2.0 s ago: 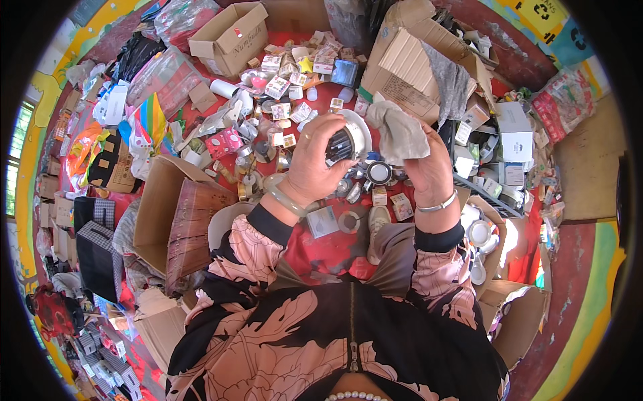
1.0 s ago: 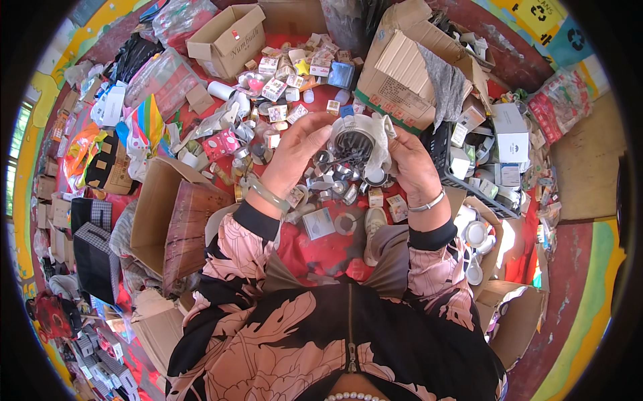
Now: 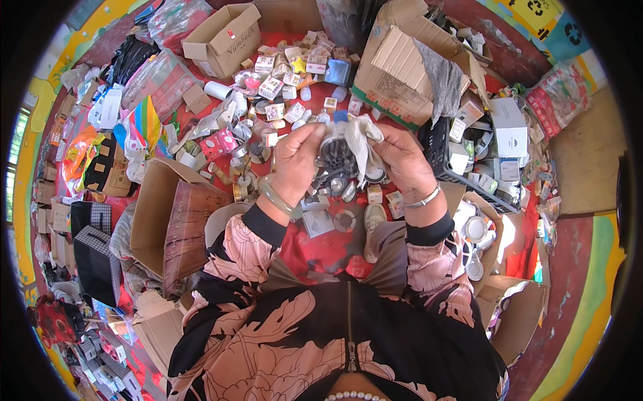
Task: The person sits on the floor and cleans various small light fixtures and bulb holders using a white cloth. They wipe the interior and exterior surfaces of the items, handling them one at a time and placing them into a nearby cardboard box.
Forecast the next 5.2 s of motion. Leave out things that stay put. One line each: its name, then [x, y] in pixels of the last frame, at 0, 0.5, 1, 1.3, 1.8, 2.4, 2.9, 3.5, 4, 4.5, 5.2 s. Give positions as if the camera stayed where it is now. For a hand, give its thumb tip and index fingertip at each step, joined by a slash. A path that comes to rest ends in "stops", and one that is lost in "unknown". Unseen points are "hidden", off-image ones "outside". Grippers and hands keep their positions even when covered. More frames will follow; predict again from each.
round white downlight with black finned heat sink and wired driver box: [338, 150] [335, 141] [339, 161] [332, 153] [295, 116] [320, 127] [331, 136] [347, 153] [351, 244] [351, 244] [353, 198]
white cleaning cloth: [363, 140] [368, 137] [355, 149] [351, 139] [343, 152] [344, 115] [360, 129] [372, 143] [395, 128] [387, 158] [377, 196]
left hand: [318, 130]/[327, 128] [311, 125]/[316, 117] [328, 141]/[333, 135] [315, 126]/[326, 126] [265, 112]/[275, 99] [293, 114]/[308, 111] [300, 113]/[311, 111] [329, 121]/[339, 119] [260, 102]/[275, 108] [275, 104]/[287, 113] [324, 121]/[331, 124]
right hand: [367, 142]/[354, 132] [370, 138]/[357, 132] [360, 142]/[346, 137] [359, 134]/[345, 125] [360, 147]/[358, 137] [347, 139]/[344, 126] [364, 135]/[368, 130] [378, 135]/[371, 131] [399, 122]/[396, 119] [360, 231]/[365, 224] [364, 191]/[364, 190]

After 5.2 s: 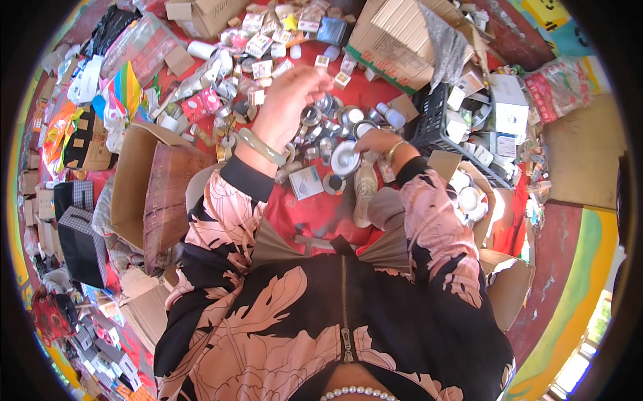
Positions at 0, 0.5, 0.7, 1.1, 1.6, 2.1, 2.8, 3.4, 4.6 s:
round white downlight with black finned heat sink and wired driver box: [346, 158] [359, 104] [361, 85] [374, 69] [367, 78] [348, 70] [356, 87] [362, 109] [356, 89]
white cleaning cloth: [370, 157] [389, 119] [417, 87] [380, 70] [349, 81] [419, 67] [379, 94] [359, 97] [372, 104]
left hand: [319, 72]/[327, 76] [367, 126]/[357, 79] [332, 82]/[349, 71] [317, 77]/[349, 61] [326, 76]/[351, 69] [300, 60]/[338, 64] [317, 72]/[332, 73] [342, 93]/[340, 92] [311, 73]/[328, 69]
right hand: [356, 152]/[356, 151] [374, 87]/[375, 101] [432, 62]/[417, 64] [394, 73]/[395, 62] [369, 89]/[361, 76] [423, 61]/[417, 52] [374, 85]/[380, 75] [377, 95]/[368, 77] [366, 86]/[362, 83]

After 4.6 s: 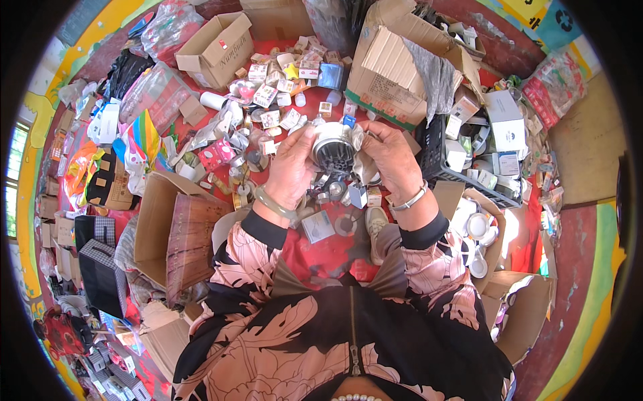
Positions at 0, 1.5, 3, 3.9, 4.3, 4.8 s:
round white downlight with black finned heat sink and wired driver box: [334, 148] [337, 164] [295, 126] [328, 143] [345, 167] [307, 136]
white cleaning cloth: [362, 152] [358, 156] [332, 143] [356, 152] [357, 143] [370, 125]
left hand: [305, 130]/[320, 124] [314, 138]/[328, 137] [259, 118]/[285, 108] [289, 122]/[313, 125] [322, 139]/[338, 146] [289, 127]/[298, 120]
right hand: [355, 136]/[352, 134] [353, 141]/[350, 144] [336, 153]/[330, 140] [362, 148]/[357, 140] [368, 140]/[362, 129] [385, 127]/[383, 116]

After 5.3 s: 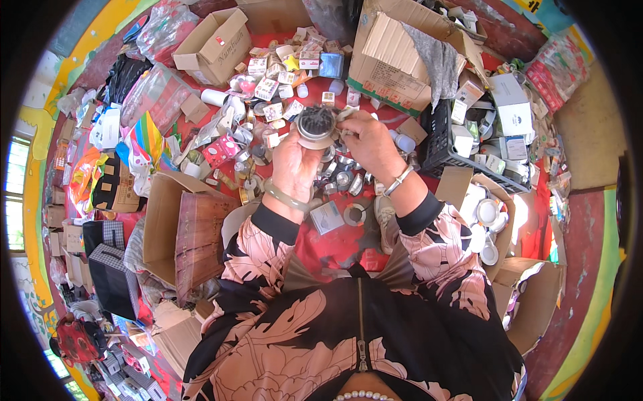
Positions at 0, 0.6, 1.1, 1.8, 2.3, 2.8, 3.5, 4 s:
round white downlight with black finned heat sink and wired driver box: [315, 126] [312, 118] [308, 114] [325, 112] [303, 109] [330, 120] [337, 126] [358, 145]
white cleaning cloth: [344, 124] [357, 117] [335, 108] [325, 122] [377, 125] [366, 123] [374, 107] [380, 113]
left hand: [297, 122]/[311, 115] [291, 119]/[303, 108] [291, 118]/[305, 107] [303, 122]/[319, 114] [282, 117]/[291, 106] [306, 122]/[320, 108] [309, 117]/[325, 110] [332, 131]/[346, 129]
right hand: [348, 133]/[341, 125] [363, 127]/[356, 116] [339, 151]/[333, 124] [331, 153]/[317, 138] [386, 121]/[380, 110] [365, 119]/[357, 108] [393, 104]/[377, 92] [392, 97]/[384, 97]

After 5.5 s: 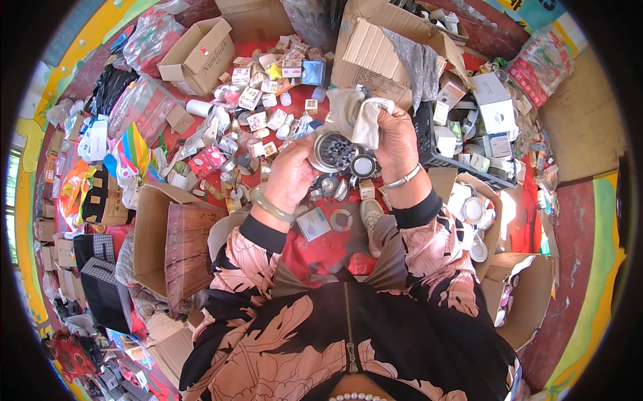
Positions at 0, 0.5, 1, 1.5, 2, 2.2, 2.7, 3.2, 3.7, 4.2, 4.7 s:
round white downlight with black finned heat sink and wired driver box: [333, 151] [332, 150] [329, 148] [329, 149] [336, 159] [337, 163] [335, 184] [300, 175] [302, 176] [304, 176] [319, 200]
white cleaning cloth: [361, 116] [357, 116] [356, 115] [358, 109] [377, 118] [367, 122] [313, 161] [355, 129] [296, 133] [342, 104] [319, 127]
left hand: [309, 140]/[321, 134] [311, 137]/[325, 136] [308, 137]/[322, 136] [307, 138]/[319, 138] [320, 145]/[327, 146] [323, 146]/[328, 146] [293, 116]/[322, 119] [254, 122]/[274, 108] [277, 127]/[285, 104] [305, 132]/[311, 112] [334, 164]/[339, 154]
right hand: [373, 109]/[367, 98] [357, 110]/[358, 102] [363, 106]/[360, 97] [373, 104]/[366, 95] [391, 96]/[378, 89] [376, 98]/[359, 93] [325, 152]/[312, 138] [364, 116]/[356, 108] [298, 150]/[297, 130] [349, 114]/[345, 97] [327, 122]/[324, 109]

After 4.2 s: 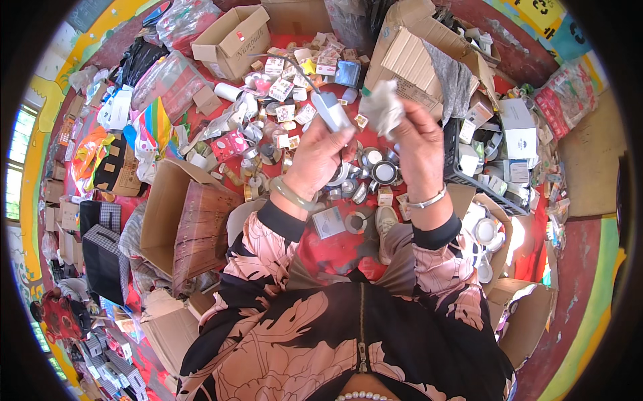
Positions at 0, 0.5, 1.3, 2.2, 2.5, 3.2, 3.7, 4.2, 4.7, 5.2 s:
round white downlight with black finned heat sink and wired driver box: [337, 172] [348, 198] [340, 190] [353, 190] [349, 184] [339, 166] [351, 194] [348, 178] [348, 188] [338, 178]
white cleaning cloth: [383, 107] [357, 126] [372, 113] [386, 112] [369, 124] [378, 107] [352, 123] [383, 110] [347, 109] [388, 97]
left hand: [344, 129]/[351, 111] [368, 165]/[373, 155] [369, 152]/[371, 136] [367, 152]/[367, 133] [364, 161]/[362, 145] [342, 129]/[349, 108] [324, 120]/[349, 115] [347, 130]/[359, 122] [332, 123]/[346, 121] [309, 112]/[333, 107]
right hand: [389, 118]/[387, 102] [366, 123]/[364, 110] [378, 118]/[363, 118] [376, 119]/[363, 123] [359, 129]/[355, 125] [394, 115]/[388, 102] [348, 142]/[350, 132] [378, 117]/[383, 110] [353, 131]/[352, 118] [391, 119]/[390, 108]

